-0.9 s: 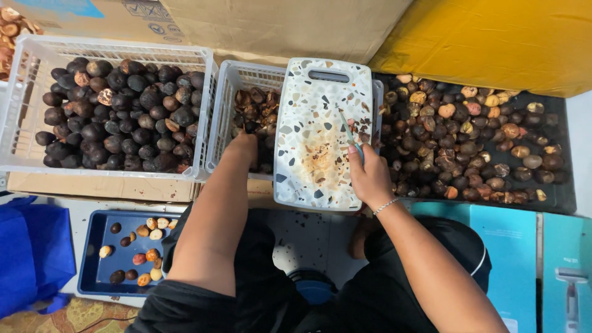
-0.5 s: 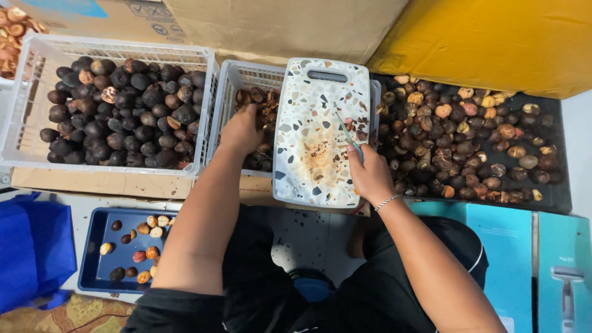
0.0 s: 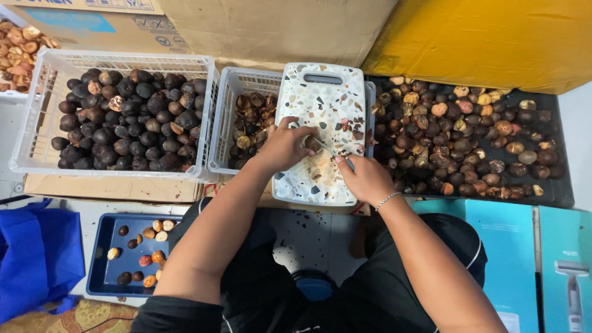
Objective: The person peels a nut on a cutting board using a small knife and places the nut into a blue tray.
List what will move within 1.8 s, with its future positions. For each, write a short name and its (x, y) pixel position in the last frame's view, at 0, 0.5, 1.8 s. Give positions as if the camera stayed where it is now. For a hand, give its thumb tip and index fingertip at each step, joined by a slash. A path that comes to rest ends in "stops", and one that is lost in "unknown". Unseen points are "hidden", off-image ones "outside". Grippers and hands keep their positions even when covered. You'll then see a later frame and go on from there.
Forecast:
right hand: (338, 161)/(350, 180) (338, 160)/(350, 175) (324, 154)/(341, 166)

